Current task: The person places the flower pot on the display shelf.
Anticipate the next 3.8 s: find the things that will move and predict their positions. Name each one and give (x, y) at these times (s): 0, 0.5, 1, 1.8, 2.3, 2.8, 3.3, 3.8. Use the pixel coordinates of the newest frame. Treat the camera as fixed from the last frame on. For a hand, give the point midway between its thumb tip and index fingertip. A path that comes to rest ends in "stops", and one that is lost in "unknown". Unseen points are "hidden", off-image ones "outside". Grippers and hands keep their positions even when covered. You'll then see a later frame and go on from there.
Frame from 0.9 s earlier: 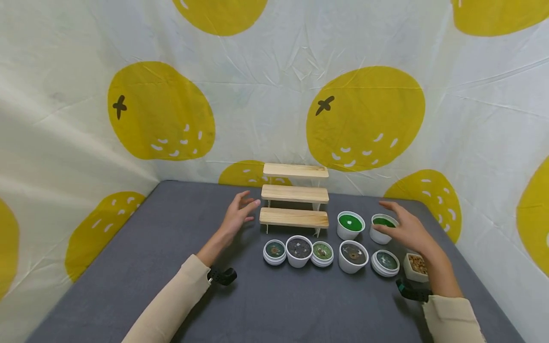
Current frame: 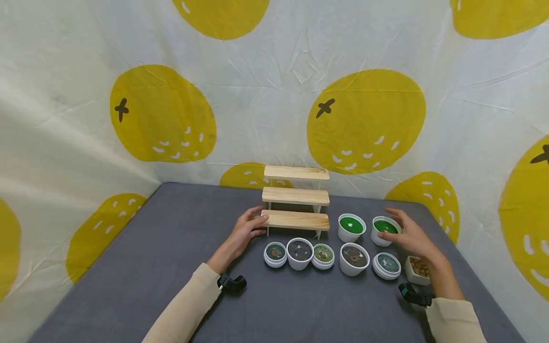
round white pot with green filling: (385, 231) (385, 231) (385, 230) (386, 227) (388, 219) (378, 206) (363, 198) (348, 188)
right hand: (388, 222) (388, 224) (389, 226) (390, 222) (392, 213) (381, 200) (366, 191) (352, 182)

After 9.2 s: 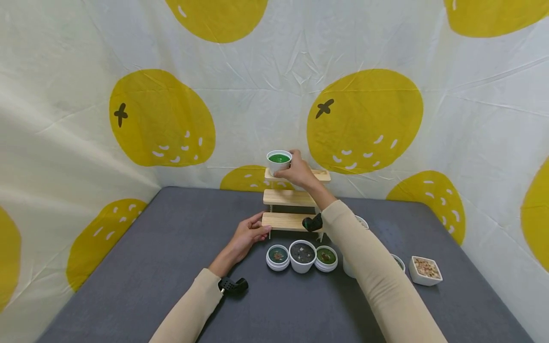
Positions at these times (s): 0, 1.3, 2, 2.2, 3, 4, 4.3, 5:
right hand: (286, 163) (355, 194) (364, 213) (365, 216) (359, 225) stops

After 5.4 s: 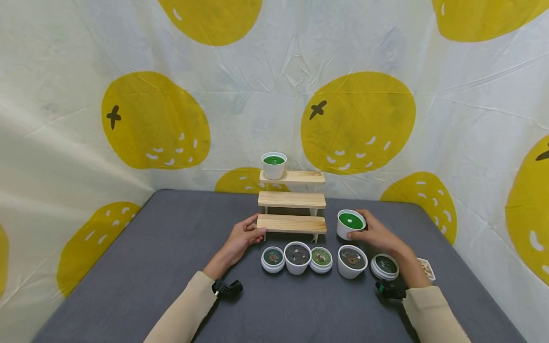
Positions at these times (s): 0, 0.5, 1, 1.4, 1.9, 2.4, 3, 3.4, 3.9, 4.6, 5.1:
round white pot with green filling: (350, 225) (351, 219) (349, 215) (347, 214) (342, 200) (337, 184) (329, 169) (325, 163) (315, 165) stops
right hand: (356, 224) (356, 219) (355, 215) (353, 212) (348, 197) (342, 181) (335, 164) (332, 161) (322, 163) (318, 164) (317, 164)

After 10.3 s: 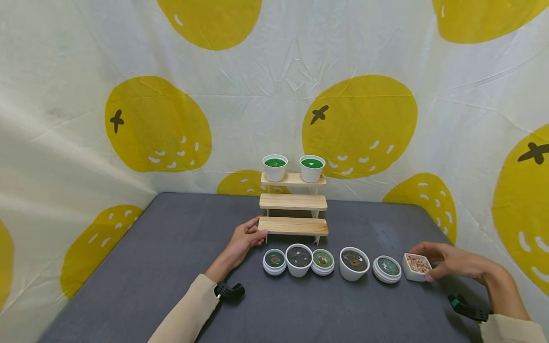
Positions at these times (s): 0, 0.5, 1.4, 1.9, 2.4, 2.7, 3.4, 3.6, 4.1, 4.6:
square white pot with pebbles: (417, 267) (417, 266) (417, 256) (413, 250) (411, 244) (400, 239) (386, 228) (380, 227) (370, 218) (359, 208)
right hand: (424, 265) (425, 266) (424, 255) (421, 249) (417, 243) (407, 238) (392, 227) (386, 224) (375, 216) (365, 205)

